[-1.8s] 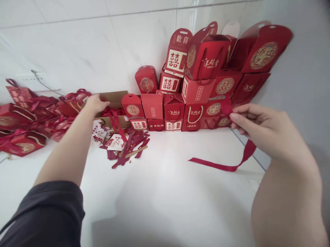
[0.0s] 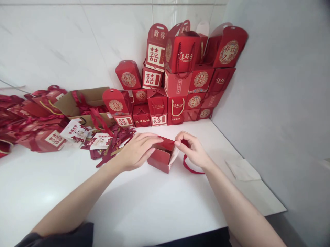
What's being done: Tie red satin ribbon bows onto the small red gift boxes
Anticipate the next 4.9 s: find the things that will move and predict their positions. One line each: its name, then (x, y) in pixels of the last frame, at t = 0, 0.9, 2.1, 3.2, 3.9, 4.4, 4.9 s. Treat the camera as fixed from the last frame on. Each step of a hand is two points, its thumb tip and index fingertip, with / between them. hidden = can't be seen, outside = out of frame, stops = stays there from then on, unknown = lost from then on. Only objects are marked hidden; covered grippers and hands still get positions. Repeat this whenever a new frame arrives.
red satin ribbon: (187, 166) (181, 164) (188, 165) (185, 169) (178, 162) (178, 169) (175, 166)
left hand: (154, 151)/(164, 143) (159, 162)/(163, 153) (161, 143)/(165, 141) (164, 145)/(170, 147) (154, 136)/(156, 140) (149, 146)/(149, 138) (146, 147)/(149, 139)
right hand: (175, 142)/(179, 147) (172, 143)/(173, 140) (178, 140)/(187, 150) (175, 148)/(181, 156) (171, 139)/(170, 132) (158, 126)/(154, 125) (154, 133)/(152, 131)

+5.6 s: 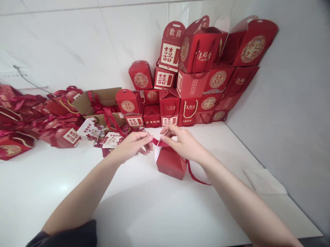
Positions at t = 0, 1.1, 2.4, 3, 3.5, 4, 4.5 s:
red satin ribbon: (191, 173) (149, 147) (170, 135) (184, 124) (198, 122) (194, 122) (188, 118)
small red gift box: (171, 161) (165, 161) (165, 161) (165, 161) (175, 165) stops
left hand: (154, 137)/(151, 147) (88, 91)/(83, 115) (175, 121)/(170, 115) (159, 149)/(175, 127) (171, 170)/(180, 155) (174, 166)/(179, 151) (176, 160)/(180, 159)
right hand: (165, 136)/(164, 136) (206, 130)/(208, 131) (176, 118)/(174, 125) (201, 99)/(194, 108) (231, 82)/(221, 96) (222, 87)/(211, 96) (208, 84)/(201, 98)

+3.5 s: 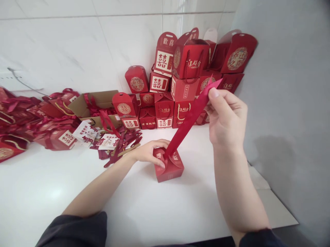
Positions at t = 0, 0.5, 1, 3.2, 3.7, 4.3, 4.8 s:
red satin ribbon: (187, 125) (183, 124) (176, 121) (167, 149) (169, 147) (169, 147) (167, 145)
left hand: (165, 169)/(174, 155) (168, 165)/(172, 151) (170, 160)/(174, 159) (172, 163)/(170, 163) (172, 162)/(168, 163) (172, 160)/(173, 160) (172, 159)/(172, 160)
right hand: (212, 91)/(205, 102) (204, 96)/(196, 102) (191, 94)/(187, 105) unknown

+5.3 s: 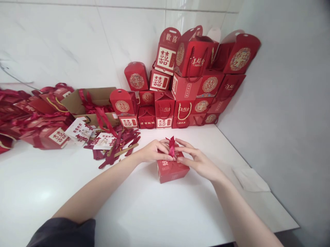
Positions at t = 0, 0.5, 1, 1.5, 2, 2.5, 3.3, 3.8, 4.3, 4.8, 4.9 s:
red satin ribbon: (172, 147) (174, 147) (183, 150) (180, 151) (175, 153) (177, 148) (178, 147) (174, 152) (160, 164) (168, 159) (168, 159)
left hand: (173, 161)/(174, 161) (174, 161)/(175, 161) (174, 161)/(176, 161) (174, 160)/(176, 160) (173, 161)/(176, 161) (174, 160)/(176, 161) (174, 159)/(177, 159) (174, 153)/(171, 157) (176, 159)/(168, 161) (174, 159)/(171, 161) (174, 158)/(172, 159)
right hand: (179, 158)/(173, 151) (172, 150)/(171, 148) (204, 135)/(201, 135) (181, 142)/(174, 136) (175, 152)/(182, 153) (183, 135)/(181, 141) (188, 142)/(183, 143) (140, 174)/(134, 175) (168, 142)/(166, 148) (178, 148)/(181, 148) (180, 154)/(181, 154)

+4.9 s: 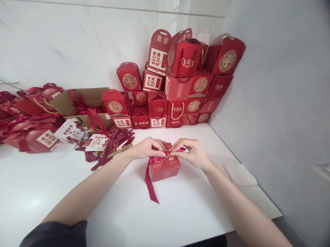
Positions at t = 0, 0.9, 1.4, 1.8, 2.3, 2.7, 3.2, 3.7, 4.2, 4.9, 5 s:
red satin ribbon: (161, 158) (169, 159) (171, 159) (171, 159) (173, 159) (172, 157) (172, 156) (172, 153) (173, 154) (175, 150) (176, 150)
left hand: (167, 157)/(165, 159) (163, 156)/(164, 157) (164, 155)/(168, 154) stops
right hand: (172, 153)/(174, 153) (169, 151)/(164, 152) (171, 153)/(168, 154) (174, 153)/(169, 148) (178, 150)/(173, 141) (175, 151)/(170, 145) (177, 148)/(172, 142) (176, 151)/(171, 141) (178, 151)/(173, 141) (185, 140)/(184, 156) (183, 138)/(184, 158)

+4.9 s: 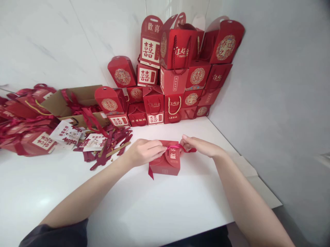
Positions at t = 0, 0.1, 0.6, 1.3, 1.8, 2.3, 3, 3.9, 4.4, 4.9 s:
red satin ribbon: (172, 146) (173, 147) (166, 149) (167, 149) (167, 150) (165, 149) (166, 149) (163, 152) (163, 152) (165, 150)
left hand: (162, 151)/(166, 149) (162, 151)/(166, 149) (163, 156)/(158, 150) (160, 157)/(162, 145) (160, 160)/(163, 144) (157, 152)/(150, 155) (159, 150)/(151, 153) (150, 157)/(148, 156) (150, 155)/(150, 156) (162, 150)/(163, 150)
right hand: (182, 135)/(182, 152) (179, 134)/(182, 154) (173, 148)/(179, 152) (176, 150)/(184, 153) (170, 155)/(184, 151) (175, 149)/(183, 154) (170, 150)/(185, 149) (176, 149)/(183, 154) stops

